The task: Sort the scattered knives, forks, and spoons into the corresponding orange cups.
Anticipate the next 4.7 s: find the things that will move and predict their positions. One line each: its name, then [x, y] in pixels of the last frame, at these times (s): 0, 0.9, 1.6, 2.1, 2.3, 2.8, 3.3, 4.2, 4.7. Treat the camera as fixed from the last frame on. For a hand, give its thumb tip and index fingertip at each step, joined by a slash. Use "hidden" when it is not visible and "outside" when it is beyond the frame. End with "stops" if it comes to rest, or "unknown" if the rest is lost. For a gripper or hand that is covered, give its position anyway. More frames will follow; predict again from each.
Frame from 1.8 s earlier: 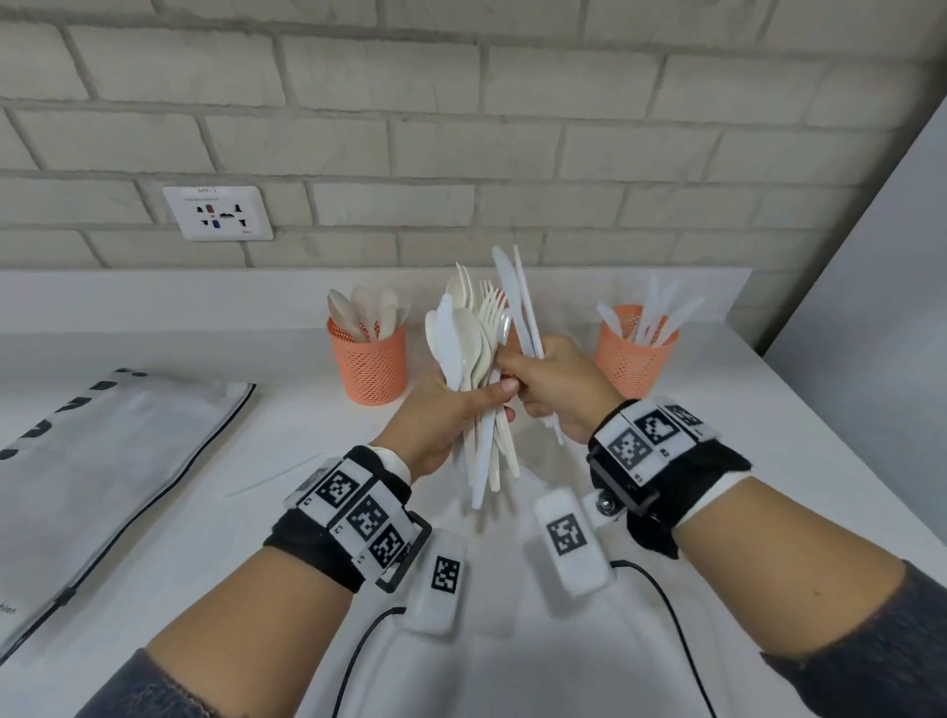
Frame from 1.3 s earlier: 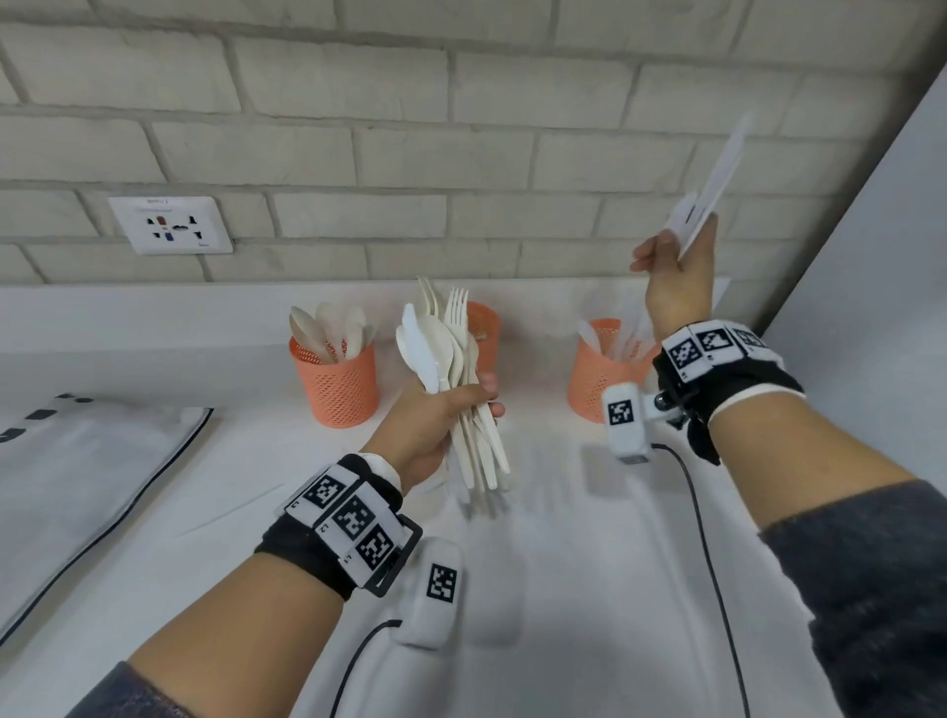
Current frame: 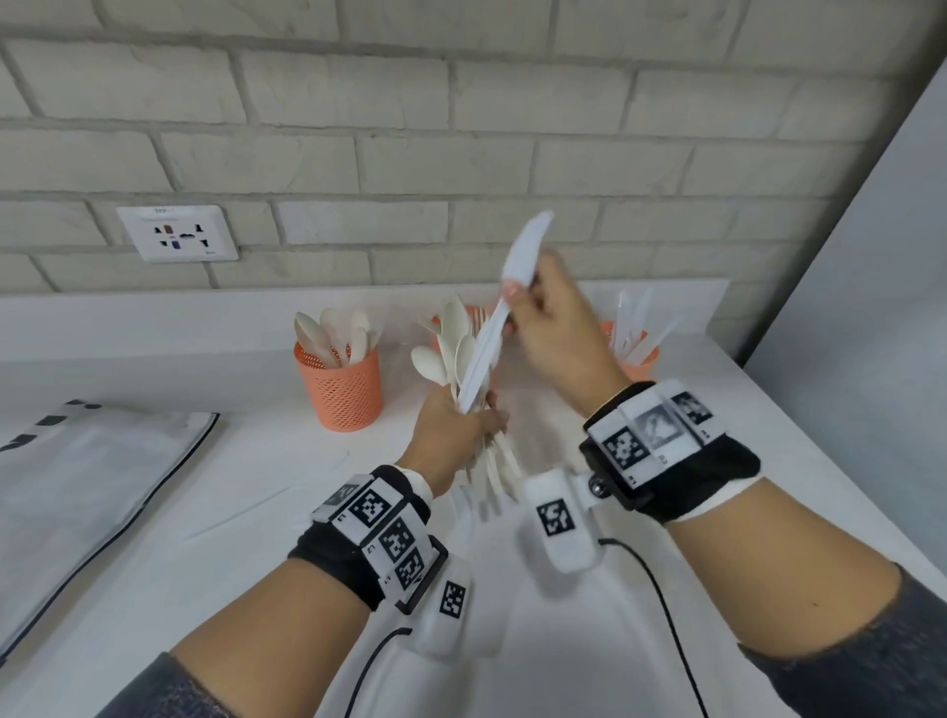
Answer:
bunch of plastic cutlery, mostly spoons: [466, 385] [462, 382] [419, 382] [406, 381] [395, 383] [394, 380] [369, 377] [380, 375] [379, 378]
bunch of plastic forks: hidden hidden [450, 392] [443, 340] [443, 346] [436, 361] [440, 332] [429, 338] [457, 326]
left hand: [501, 415]/[493, 399] [491, 397]/[503, 378] [448, 383]/[464, 363] [433, 395]/[452, 369] [422, 401]/[446, 371] [421, 392]/[440, 356] [399, 377]/[417, 366] [413, 388]/[429, 370] [398, 371]/[408, 397]
right hand: [507, 279]/[504, 276] [504, 348]/[493, 367] [439, 343]/[420, 368] [394, 357]/[410, 336] [392, 359]/[405, 338] [401, 378]/[396, 373] [427, 318]/[422, 327] [384, 361]/[390, 362] [410, 295]/[420, 316]

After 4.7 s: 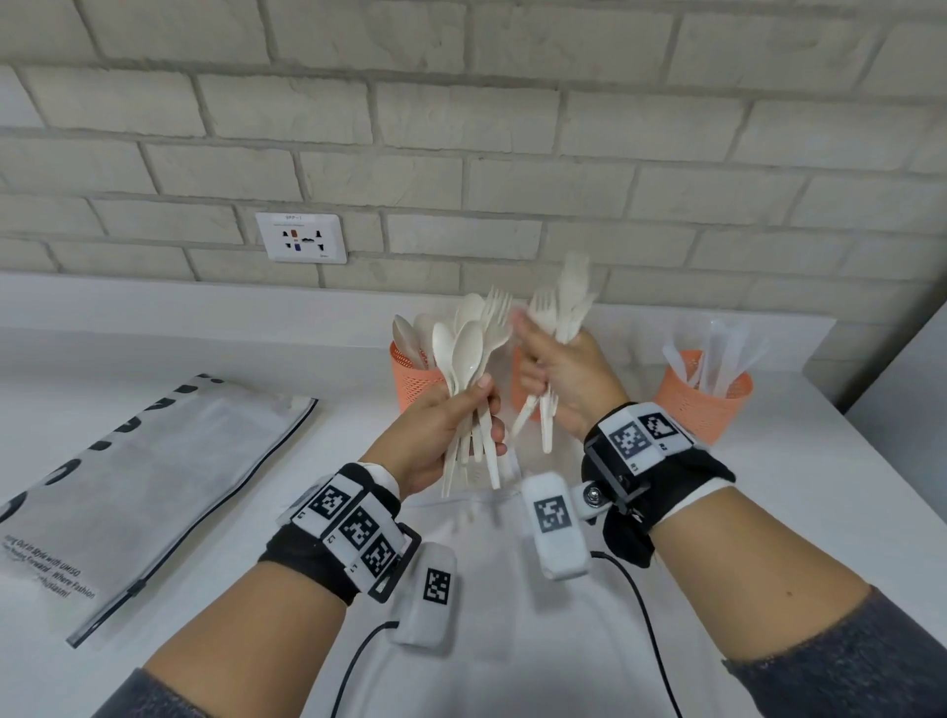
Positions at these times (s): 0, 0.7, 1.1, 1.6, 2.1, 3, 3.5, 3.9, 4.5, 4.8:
bunch of plastic cutlery, mostly spoons: [471, 382] [426, 368] [412, 364] [471, 343] [459, 298] [414, 338] [430, 350] stops
bunch of plastic forks: [555, 340] [595, 250] [549, 333] stops
cream plastic fork: hidden [503, 477] [503, 477] [503, 477] [503, 477] [503, 477] [503, 477] [531, 512] [523, 482] hidden
small bunch of plastic cutlery: hidden hidden hidden hidden hidden hidden hidden hidden [447, 425] [448, 453]
left hand: [493, 377]/[499, 402] [454, 376]/[455, 368] [443, 360]/[453, 374] [502, 397]/[485, 370] [460, 364]/[385, 309] [451, 378]/[379, 314] [369, 484]/[349, 477] [434, 484]/[424, 464] [475, 434]/[475, 456] [470, 414]/[467, 457]
right hand: [511, 308]/[518, 328] [562, 244]/[580, 230] [540, 274]/[563, 255] [439, 329]/[473, 297] [439, 285]/[469, 258] [413, 308]/[408, 310] [529, 485]/[533, 474] [563, 500]/[565, 499] [535, 478]/[547, 480] [541, 494]/[516, 503]

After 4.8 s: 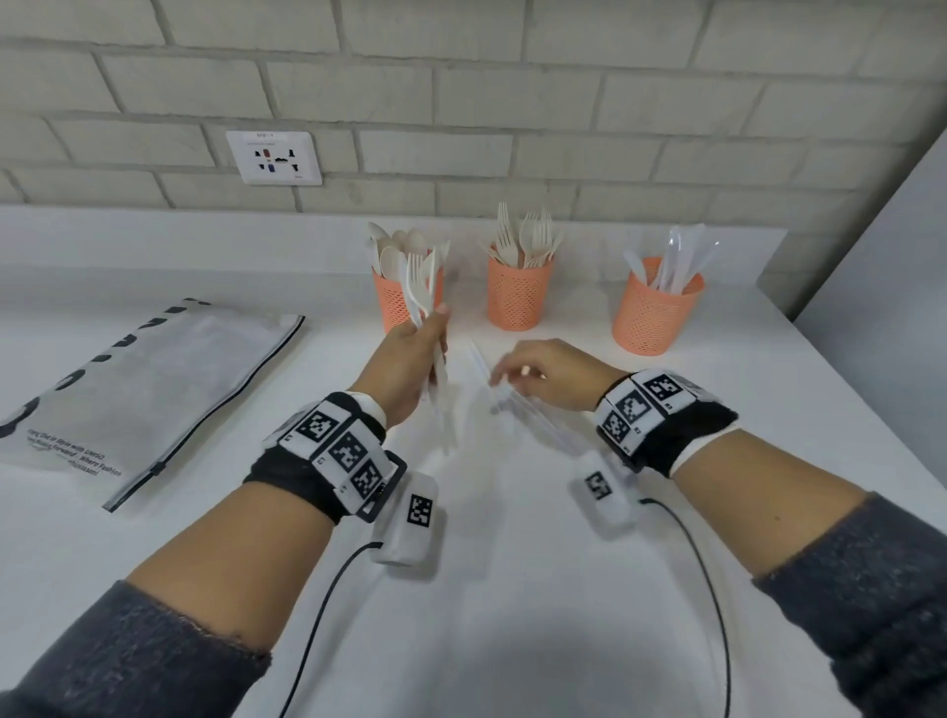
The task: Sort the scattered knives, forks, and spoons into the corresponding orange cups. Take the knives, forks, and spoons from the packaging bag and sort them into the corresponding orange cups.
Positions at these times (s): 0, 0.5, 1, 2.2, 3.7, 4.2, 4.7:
frosted zip packaging bag: [151, 388] [151, 388] [151, 388] [151, 388] [151, 388] [151, 388] [167, 398]
small bunch of plastic cutlery: [429, 338] [406, 329] [399, 320] [551, 304] hidden hidden hidden
left hand: [447, 303]/[446, 340] [420, 300]/[427, 329] [418, 306]/[418, 331] [555, 303]/[591, 320] unknown
right hand: [513, 377]/[491, 387] [535, 387]/[504, 372] [514, 387]/[511, 386] [538, 302]/[530, 311] unknown

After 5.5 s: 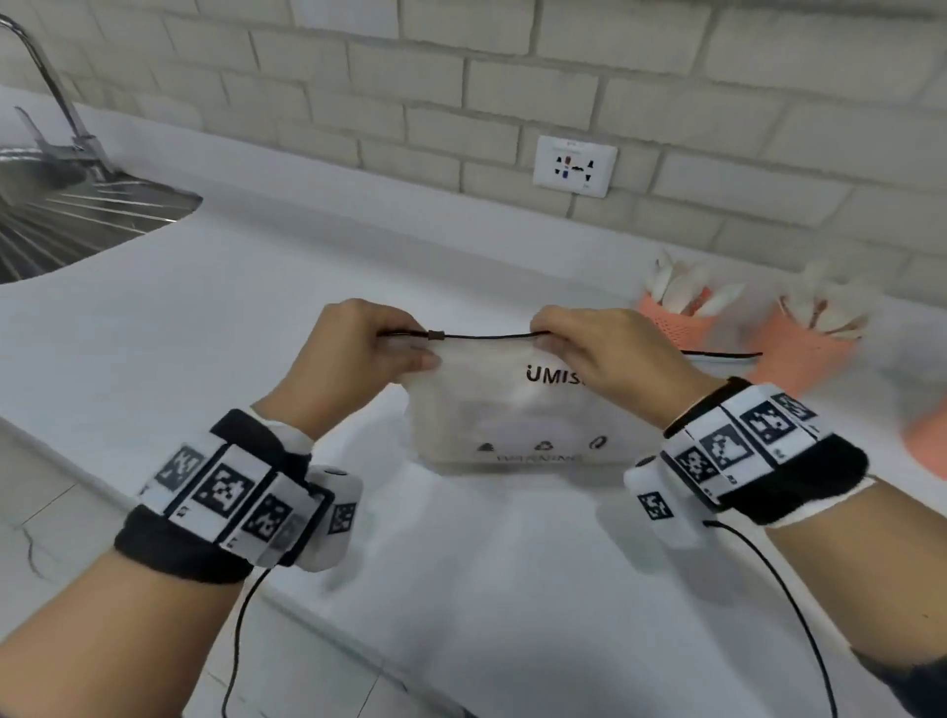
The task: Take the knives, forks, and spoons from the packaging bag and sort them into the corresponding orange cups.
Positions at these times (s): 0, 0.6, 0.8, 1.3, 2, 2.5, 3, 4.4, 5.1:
frosted zip packaging bag: [525, 403] [825, 489] [854, 501] [840, 463] [835, 536] [799, 544] [790, 520] [788, 509] [808, 517]
large bunch of mixed plastic cutlery: hidden hidden hidden hidden hidden [773, 536] [773, 521] [770, 494] [800, 491]
left hand: [435, 355]/[435, 348] [791, 380]/[783, 383] [789, 394]/[783, 397] [707, 337]/[703, 344] [798, 427]/[799, 428] [676, 509]/[772, 448] [682, 483]/[771, 428] [680, 445]/[756, 428] [680, 441]/[741, 425]
right hand: [535, 337]/[534, 336] [790, 371]/[786, 373] [829, 392]/[838, 394] outside [933, 525]/[895, 517] [838, 594]/[807, 522] [814, 563]/[762, 464] [807, 532]/[792, 486] [802, 520]/[785, 465]

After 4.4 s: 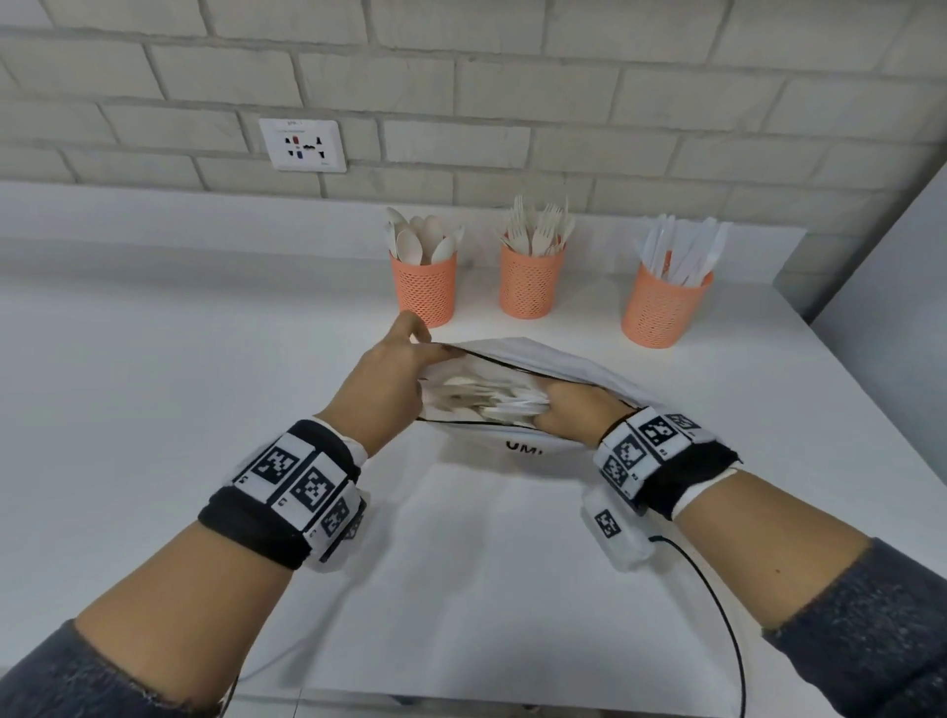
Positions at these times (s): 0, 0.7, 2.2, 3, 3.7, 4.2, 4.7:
frosted zip packaging bag: [503, 403] [512, 403] [499, 406] [531, 413] [421, 392] [359, 391] [359, 391]
large bunch of mixed plastic cutlery: [488, 395] [490, 384] [524, 338] [620, 306] [628, 333] [601, 323] [607, 326]
left hand: [401, 377]/[461, 345] [409, 374]/[453, 345] [437, 379]/[453, 356] [504, 416]/[516, 378] [411, 462]/[421, 428] [628, 343]/[622, 330] [648, 334]/[636, 341]
right hand: [531, 416]/[523, 385] [515, 407]/[498, 369] [499, 367]/[509, 320] [581, 305]/[588, 278] [584, 336]/[587, 308] [555, 322]/[547, 294] [582, 275]/[546, 292]

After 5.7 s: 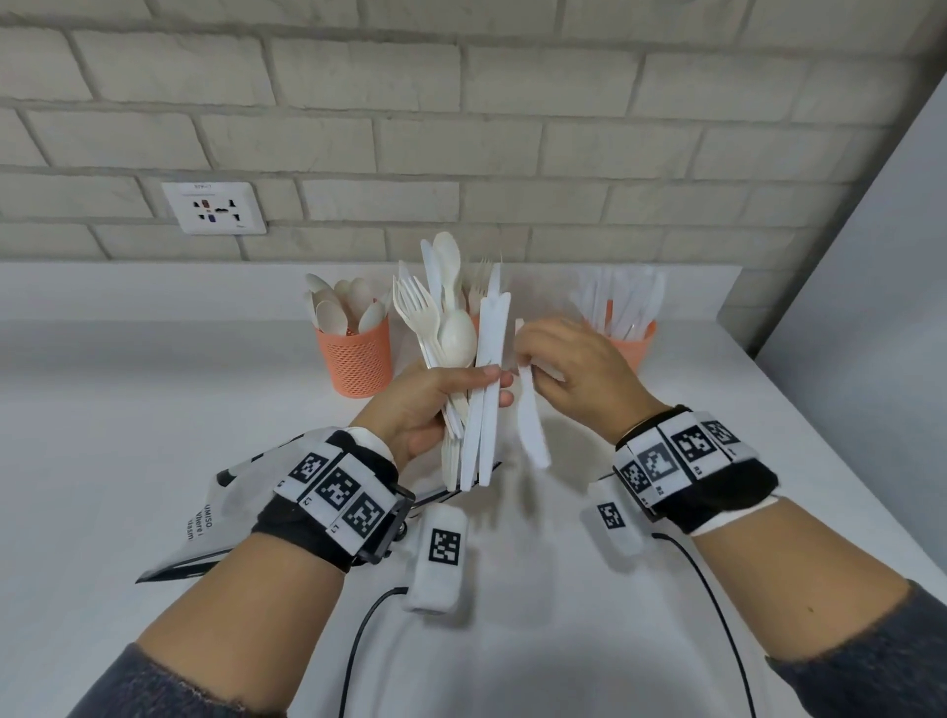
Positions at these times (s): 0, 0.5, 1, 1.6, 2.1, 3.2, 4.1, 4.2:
large bunch of mixed plastic cutlery: [463, 363] [467, 357] [462, 360] [459, 358] [455, 362] [464, 318] [452, 308] [446, 309]
bunch of white plastic knives: [528, 397] [538, 350] [561, 338] [531, 355] [569, 360] [629, 289] [617, 301] [617, 301]
left hand: [498, 372]/[504, 359] [509, 378]/[509, 346] [504, 373]/[504, 363] [507, 380]/[508, 354] [501, 390]/[499, 379] [510, 330]/[506, 332] [494, 339]/[502, 317] [495, 350]/[492, 313]
right hand: [531, 361]/[522, 363] [527, 353]/[507, 342] [541, 321]/[528, 331] [493, 351]/[483, 355] [561, 319]/[545, 316] [611, 280]/[607, 295] [438, 309]/[446, 266] [438, 298]/[439, 263]

